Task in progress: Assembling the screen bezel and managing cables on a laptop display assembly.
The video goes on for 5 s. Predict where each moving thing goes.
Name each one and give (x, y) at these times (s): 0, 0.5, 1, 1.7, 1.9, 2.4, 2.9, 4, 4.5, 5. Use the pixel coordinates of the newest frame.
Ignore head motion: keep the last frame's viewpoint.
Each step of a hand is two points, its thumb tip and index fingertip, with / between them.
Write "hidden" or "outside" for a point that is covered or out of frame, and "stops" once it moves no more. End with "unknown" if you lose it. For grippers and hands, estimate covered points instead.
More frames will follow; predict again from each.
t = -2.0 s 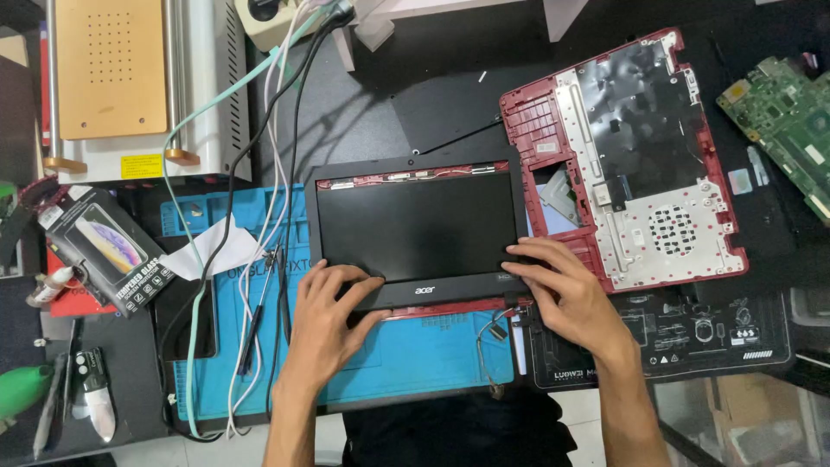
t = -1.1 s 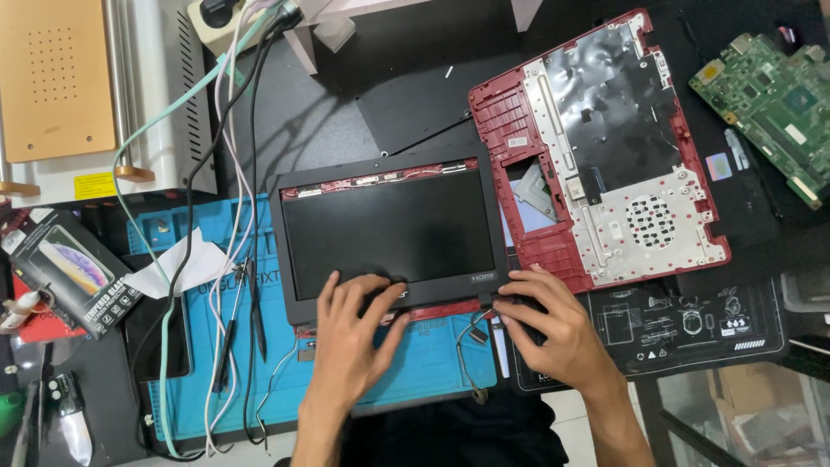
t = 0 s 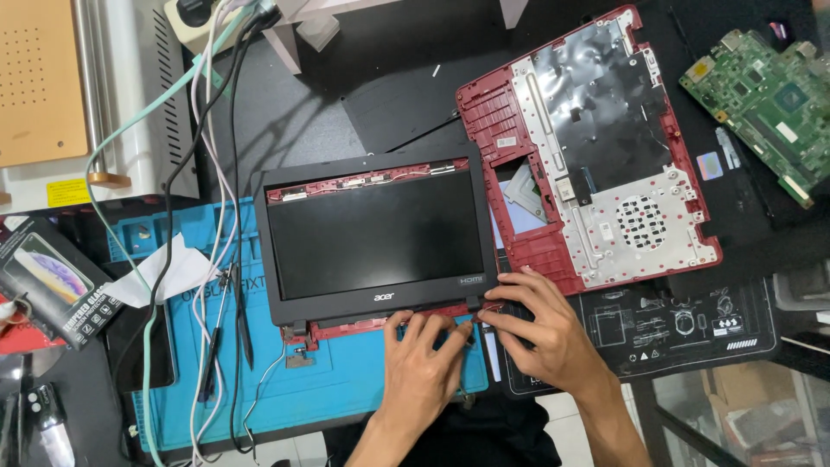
black Acer screen bezel: (376, 235) (375, 231) (377, 235) (373, 241) (375, 243) (376, 235) (373, 239) (364, 220) (379, 245) (380, 245)
left hand: (457, 349)/(468, 323) (453, 351)/(466, 317) (424, 317)/(421, 278) (421, 315)/(423, 282) (420, 314)/(424, 281) (393, 317)/(419, 278) (408, 316)/(418, 280) (401, 312)/(405, 275) (410, 326)/(426, 287) (428, 323)/(431, 288)
right hand: (499, 328)/(482, 315) (497, 334)/(479, 316) (494, 337)/(479, 316) (493, 347)/(476, 321) (491, 347)/(475, 321) (497, 350)/(477, 322) (494, 351)/(475, 321) (499, 353)/(477, 323) (498, 361)/(480, 326) (504, 360)/(478, 324)

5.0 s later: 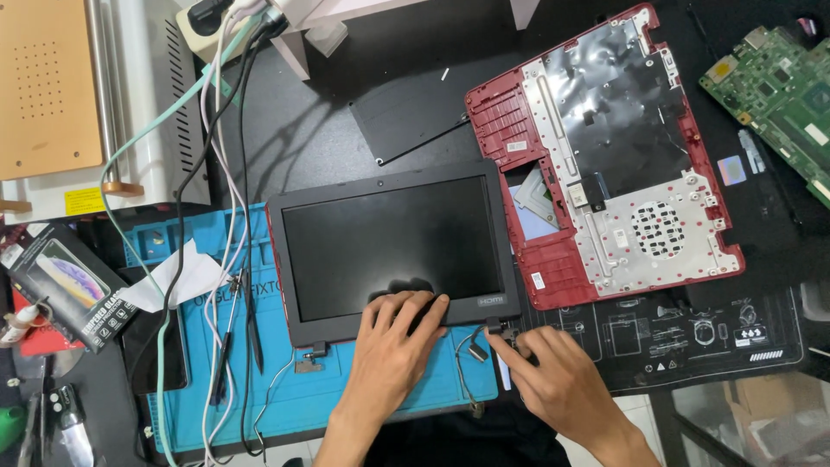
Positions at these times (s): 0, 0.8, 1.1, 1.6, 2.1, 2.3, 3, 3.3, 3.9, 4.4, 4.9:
left hand: (441, 331)/(444, 296) (460, 342)/(461, 320) (469, 355)/(474, 327) (467, 354)/(470, 327) (468, 361)/(470, 324) (466, 361)/(469, 325) (467, 366)/(468, 328) (465, 368)/(466, 331) stops
right hand: (519, 368)/(492, 332) (502, 339)/(495, 314) (500, 338)/(494, 316) (503, 331)/(496, 314) (504, 318)/(501, 300) (505, 316)/(503, 296) (495, 323)/(476, 290) stops

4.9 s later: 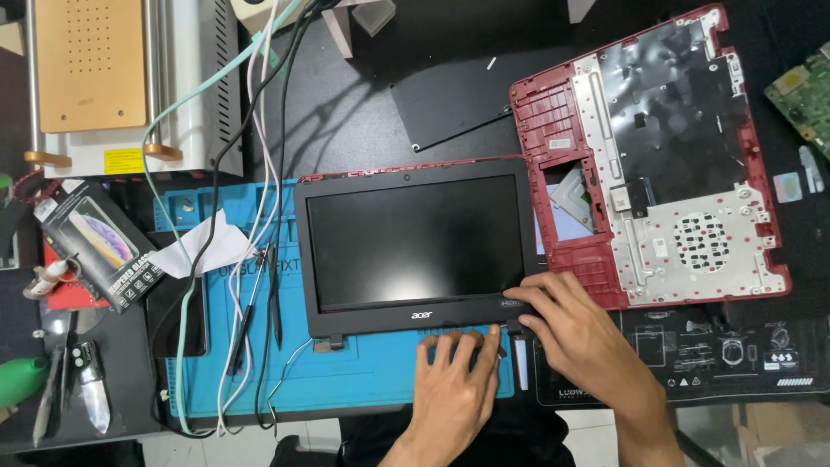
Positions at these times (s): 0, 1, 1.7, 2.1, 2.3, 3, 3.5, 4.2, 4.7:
right hand: (524, 320)/(514, 291) (523, 326)/(513, 293) (523, 325)/(512, 293) (524, 328)/(512, 294) (523, 328)/(511, 294) (525, 325)/(513, 292) (521, 316)/(513, 287) (506, 319)/(480, 294) (505, 322)/(481, 296)

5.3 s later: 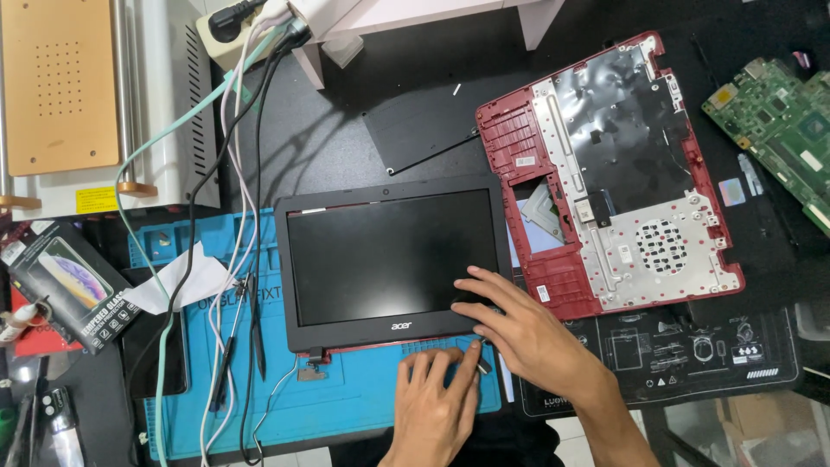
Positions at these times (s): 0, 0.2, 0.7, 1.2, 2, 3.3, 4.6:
thin black-and-white antenna wire: (268, 401) (268, 401) (280, 379) (292, 357) (294, 361) (298, 367) (294, 368)
left hand: (473, 382)/(475, 342) (443, 374)/(447, 338) (287, 351)/(280, 333) (289, 353)/(284, 336) (293, 375)/(289, 360) (293, 376)/(293, 365) (291, 374)/(287, 368)
right hand: (476, 333)/(457, 309) (480, 333)/(456, 309) (468, 333)/(444, 308) (352, 355)/(335, 320) (346, 354)/(339, 320) (343, 356)/(331, 322) (340, 355)/(330, 323)

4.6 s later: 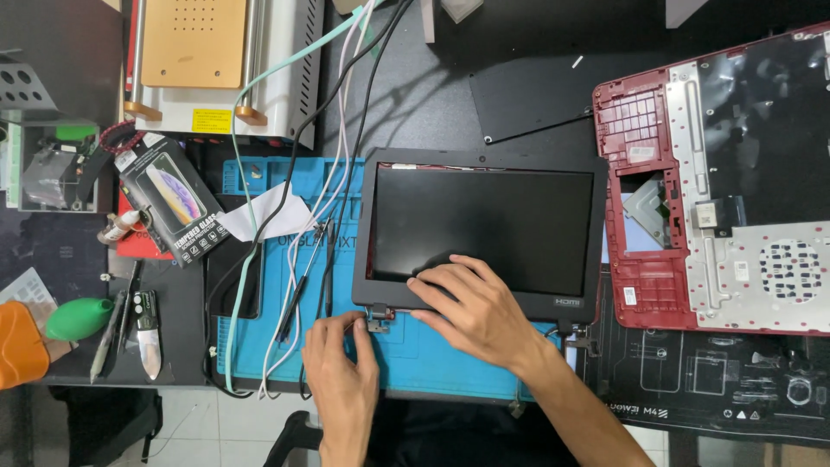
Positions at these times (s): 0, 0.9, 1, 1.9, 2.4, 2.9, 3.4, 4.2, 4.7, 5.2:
black Acer screen bezel: (479, 235) (479, 234) (482, 231) (579, 193) (620, 171) stops
right hand: (417, 317)/(413, 283) (426, 330)/(422, 292) (431, 334)/(429, 293) (490, 286)/(488, 245) (515, 234)/(516, 199) (468, 260)/(461, 231) (408, 302)/(371, 295) (398, 312)/(368, 299) stops

